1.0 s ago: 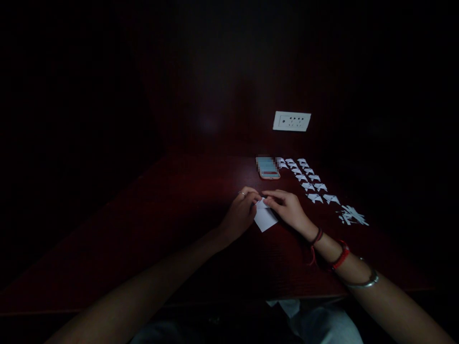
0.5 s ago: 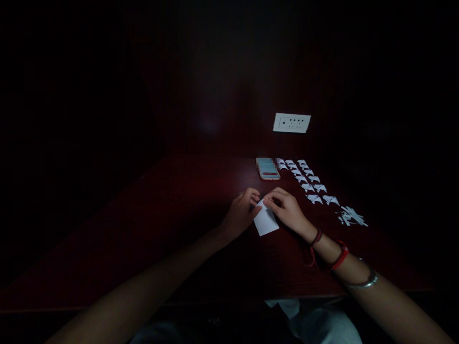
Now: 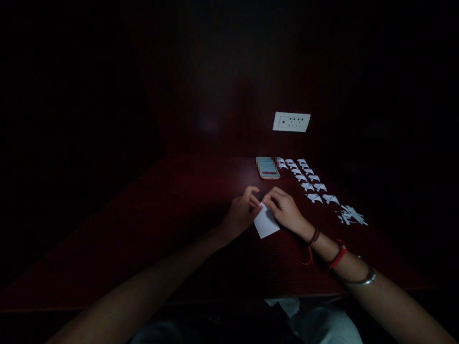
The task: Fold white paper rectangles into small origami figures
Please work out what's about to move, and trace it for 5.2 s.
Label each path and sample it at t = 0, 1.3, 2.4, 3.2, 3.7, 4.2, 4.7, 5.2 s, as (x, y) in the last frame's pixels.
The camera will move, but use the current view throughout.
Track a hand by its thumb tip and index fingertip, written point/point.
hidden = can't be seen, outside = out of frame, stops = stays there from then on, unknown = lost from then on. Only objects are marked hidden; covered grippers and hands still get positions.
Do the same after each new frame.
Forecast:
white folded paper: (265, 221) (257, 221) (261, 217) (260, 210) (271, 213) (263, 212) (269, 216) (266, 211)
left hand: (260, 207)/(260, 193) (261, 208)/(259, 190) (255, 204)/(258, 187) (249, 202)/(256, 196) (258, 218)/(261, 218) (253, 216)/(255, 215) (260, 224)/(262, 221) (262, 234)/(266, 222)
right hand: (266, 200)/(266, 205) (263, 206)/(263, 208) (266, 203)/(264, 202) (268, 208)/(267, 196) (274, 201)/(271, 190) (270, 209)/(271, 194) (273, 207)/(276, 200) (270, 207)/(271, 203)

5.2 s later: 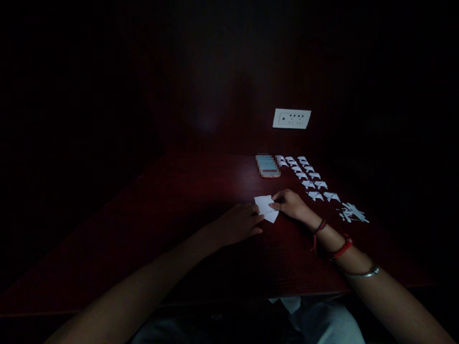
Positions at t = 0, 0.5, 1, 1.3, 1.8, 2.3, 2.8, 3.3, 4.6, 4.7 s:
right hand: (271, 204)/(272, 201) (271, 200)/(269, 193) (277, 195)/(273, 187) (269, 201)/(266, 195) (269, 211)/(261, 209) (273, 211)/(265, 207) (275, 212)/(267, 210) (277, 212)/(269, 205) (271, 209)/(262, 207) (271, 209)/(262, 207)

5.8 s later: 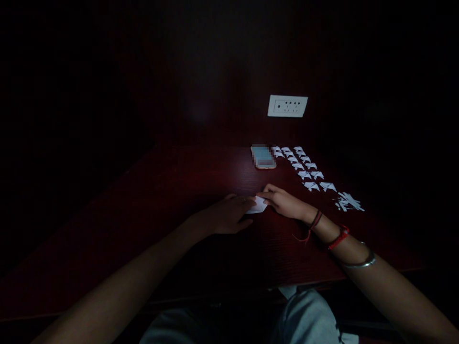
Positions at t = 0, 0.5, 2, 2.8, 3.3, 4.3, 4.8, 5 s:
left hand: (253, 222)/(260, 207) (254, 224)/(260, 210) (253, 226)/(261, 219) (249, 212)/(251, 208) (250, 213)/(253, 203) (249, 203)/(256, 201) (247, 203)/(252, 207) (247, 203)/(250, 207)

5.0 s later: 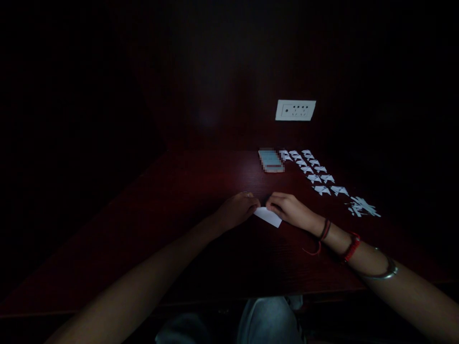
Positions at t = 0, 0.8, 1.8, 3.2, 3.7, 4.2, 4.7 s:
left hand: (256, 207)/(260, 210) (247, 212)/(255, 211) (241, 214)/(256, 212) (239, 216)/(253, 213) (245, 213)/(256, 207) (256, 199)/(254, 200) (260, 198)/(260, 200)
right hand: (271, 207)/(267, 211) (271, 211)/(264, 212) (271, 211)/(258, 210) (271, 207)/(261, 203) (266, 208)/(264, 209) (268, 200)/(261, 196) (267, 199)/(263, 194)

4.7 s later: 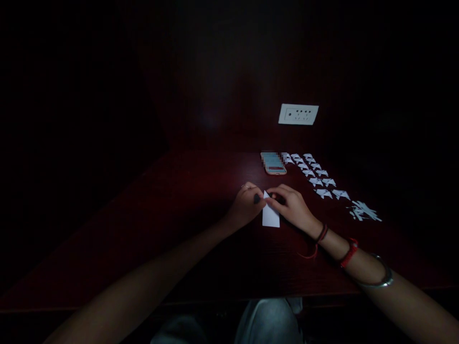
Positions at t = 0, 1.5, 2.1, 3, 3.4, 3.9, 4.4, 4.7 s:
white folded paper: (270, 212) (264, 227) (261, 225) (266, 222) stops
right hand: (271, 200)/(266, 195) (271, 203)/(270, 206) (270, 202)/(268, 206) (270, 199)/(272, 206) (271, 202)/(271, 205) (271, 203)/(271, 207) (272, 202)/(270, 205) (272, 204)/(273, 209)

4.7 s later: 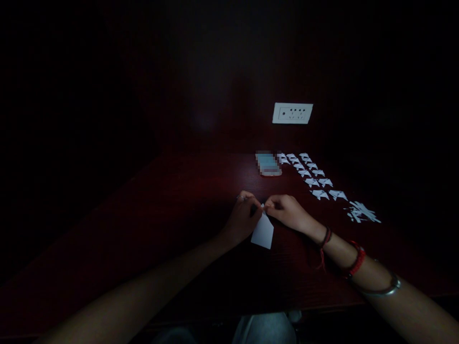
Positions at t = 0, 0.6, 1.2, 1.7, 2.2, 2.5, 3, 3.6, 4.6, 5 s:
white folded paper: (263, 229) (264, 229) (261, 227) (261, 224) (264, 224) (262, 226) (262, 226) (262, 223) (263, 222) (262, 218)

